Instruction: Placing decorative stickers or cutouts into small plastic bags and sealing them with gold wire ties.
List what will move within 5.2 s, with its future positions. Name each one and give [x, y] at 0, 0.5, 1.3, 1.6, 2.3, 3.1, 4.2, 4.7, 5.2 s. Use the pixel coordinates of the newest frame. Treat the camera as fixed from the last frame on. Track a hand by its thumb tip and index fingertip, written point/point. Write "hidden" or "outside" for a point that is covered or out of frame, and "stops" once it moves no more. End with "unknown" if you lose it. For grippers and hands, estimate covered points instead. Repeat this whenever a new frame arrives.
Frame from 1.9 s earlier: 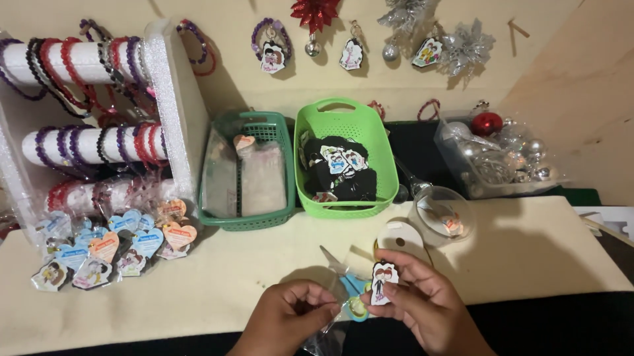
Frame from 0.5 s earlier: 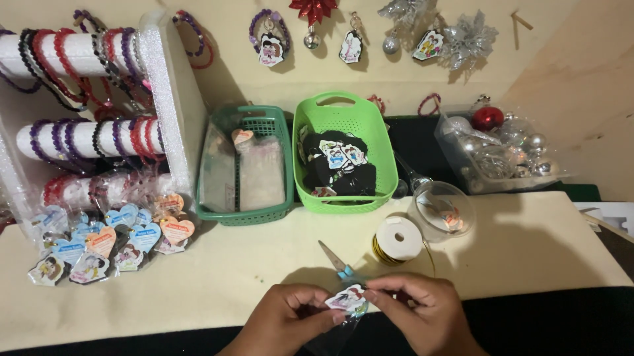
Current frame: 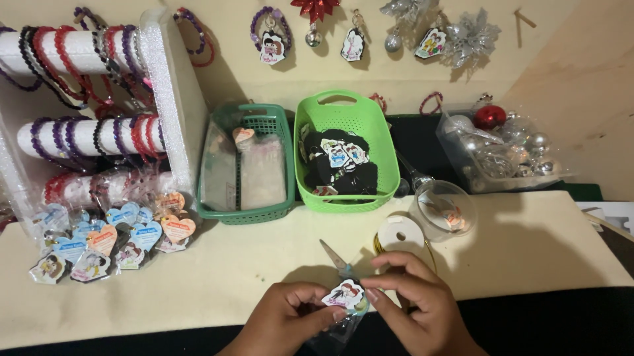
white cartoon couple cutout: [344, 295] [336, 309] [342, 287] [337, 290] [326, 302] [330, 291] [324, 291] [336, 314] [340, 319]
small clear plastic bag: [342, 324] [339, 330] [363, 275] [359, 277] [356, 290] [358, 285] [335, 282] [337, 297] [340, 294]
left hand: [338, 316]/[340, 310] [338, 318]/[343, 311] [325, 295]/[329, 290] [325, 294]/[330, 289] [333, 304]/[339, 293] [322, 293]/[326, 287] [320, 292]/[316, 285] [328, 302]/[330, 291] [334, 306]/[337, 299]
right hand: [375, 297]/[366, 279] [361, 314]/[356, 295] [368, 305]/[364, 279] [364, 312]/[357, 287] [357, 318]/[345, 295] [361, 307]/[354, 294] [379, 282]/[385, 251] [356, 304]/[351, 292] [352, 304]/[350, 297]

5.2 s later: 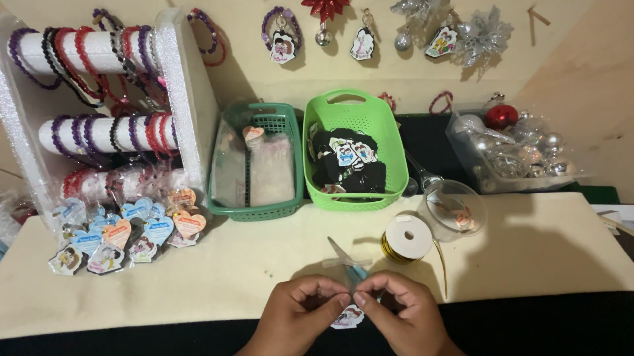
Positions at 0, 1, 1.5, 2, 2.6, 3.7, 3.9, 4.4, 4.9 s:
white cartoon couple cutout: [348, 316] [337, 319] [342, 320] [347, 324] [346, 325] [342, 318] [347, 317] [348, 322] [342, 339]
small clear plastic bag: [348, 292] [342, 294] [344, 297] [347, 305] [347, 303] [345, 301] [346, 297] [351, 303] [348, 315]
left hand: [341, 302]/[345, 296] [340, 300]/[346, 295] [342, 308]/[349, 302] [341, 304]/[344, 296] [343, 304]/[346, 296] [343, 297]/[346, 290] [346, 297]/[352, 292] [345, 307]/[352, 296] [351, 313]/[352, 312]
right hand: [360, 301]/[358, 294] [358, 307]/[353, 295] [359, 308]/[354, 293] [359, 305]/[357, 297] [358, 303]/[356, 295] [362, 299]/[355, 290] [362, 298]/[354, 290] [364, 302]/[373, 282] [373, 308]/[374, 291]

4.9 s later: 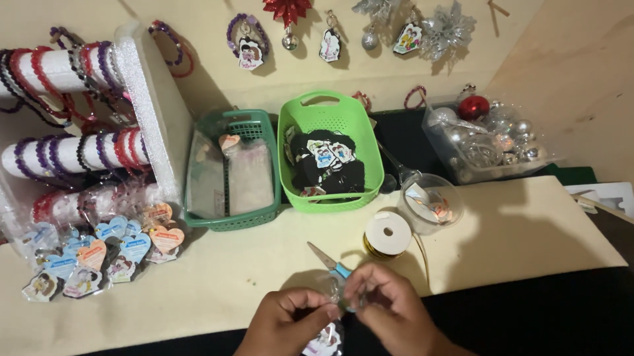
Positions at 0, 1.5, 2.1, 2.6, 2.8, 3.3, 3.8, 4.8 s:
white cartoon couple cutout: [324, 341] [326, 336] [328, 314] [333, 324] [332, 330] [337, 348] [327, 331] [337, 326]
small clear plastic bag: [329, 316] [333, 307] [324, 292] [329, 301] [330, 304] [340, 324] [325, 309] [341, 309]
gold wire tie: [428, 272] [428, 272] [428, 272] [428, 272] [428, 272] [428, 272] [429, 276] [359, 298]
left hand: [333, 315]/[334, 314] [335, 316]/[337, 307] [323, 297]/[330, 289] [326, 302]/[332, 294] [327, 308]/[333, 299] [333, 335]/[334, 324] [322, 305]/[327, 302] [334, 321]/[335, 313]
right hand: [353, 308]/[354, 291] [343, 302]/[343, 291] [350, 295]/[353, 288] [346, 301]/[348, 285] [345, 304]/[346, 289] [344, 324]/[363, 305] [425, 260]/[424, 252] [380, 306]/[373, 295]

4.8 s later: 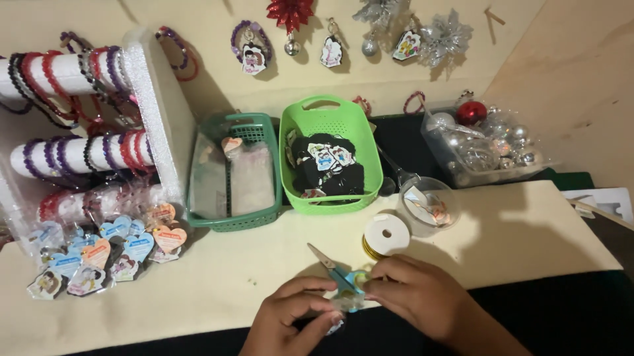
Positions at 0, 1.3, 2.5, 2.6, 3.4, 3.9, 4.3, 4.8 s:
white cartoon couple cutout: [335, 324] [306, 306] [293, 300] stops
small clear plastic bag: [339, 308] [307, 287] [295, 281] stops
blue and green scissors: [340, 277] [339, 285] [346, 318] [344, 319] [343, 314] [341, 314] stops
gold wire tie: [357, 298] [320, 280] [308, 273] stops
left hand: [333, 319]/[333, 311] [304, 288]/[306, 287] [293, 278]/[295, 282] stops
right hand: [377, 304]/[370, 293] [354, 309]/[353, 286] [359, 348]/[361, 341] [353, 346]/[359, 339] [349, 339]/[357, 341] [345, 339]/[353, 345] [337, 340]/[350, 354] [335, 341]/[360, 355]

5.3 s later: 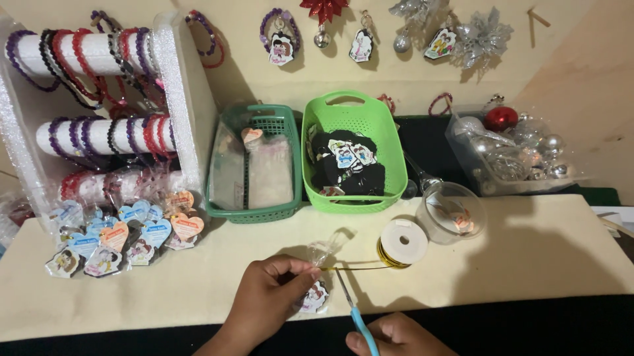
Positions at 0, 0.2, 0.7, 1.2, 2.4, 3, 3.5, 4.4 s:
white cartoon couple cutout: [313, 298] [313, 296] [313, 297] [313, 297] hidden hidden hidden [354, 326]
small clear plastic bag: [315, 278] [315, 276] [316, 278] [316, 278] [365, 332] [370, 334] [365, 325] [355, 311]
blue and green scissors: [356, 313] [354, 310] [356, 307] [355, 306] [375, 286] [367, 268] stops
gold wire tie: [327, 269] [327, 268] [328, 268] [328, 269] hidden hidden hidden [361, 298]
left hand: [314, 275]/[317, 276] [314, 274]/[317, 275] [314, 275]/[316, 277] [315, 276]/[318, 278] [344, 323]/[344, 315] [352, 343]/[361, 331] [356, 338]/[361, 330] [348, 310]/[352, 296]
right hand: [353, 342]/outside [355, 333]/[369, 351] [355, 322]/[365, 337] [353, 328]/[367, 348] [383, 307]/[394, 305] [374, 304]/[376, 326] [377, 334]/[374, 337] [373, 304]/[371, 295]

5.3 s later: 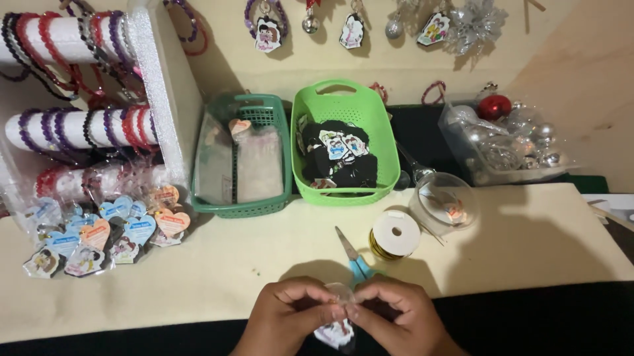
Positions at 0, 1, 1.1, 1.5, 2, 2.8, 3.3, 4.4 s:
white cartoon couple cutout: [334, 333] [347, 338] [348, 339] [341, 337] [334, 328] [331, 327] [333, 328] [331, 322]
small clear plastic bag: [336, 316] [347, 318] [347, 319] [342, 319] [337, 311] [335, 306] [338, 307] [332, 301]
left hand: [333, 312]/[332, 305] [337, 322]/[344, 313] [337, 325]/[341, 316] [341, 322]/[347, 307] [335, 312]/[339, 295] [335, 305]/[324, 261] [336, 307]/[326, 267] [329, 299]/[320, 261]
right hand: [354, 315]/[354, 308] [358, 311]/[358, 306] [357, 312]/[359, 309] [352, 313]/[358, 308] [352, 313]/[354, 309] [358, 308]/[360, 302] [455, 201]/[461, 191] [456, 205]/[458, 197]

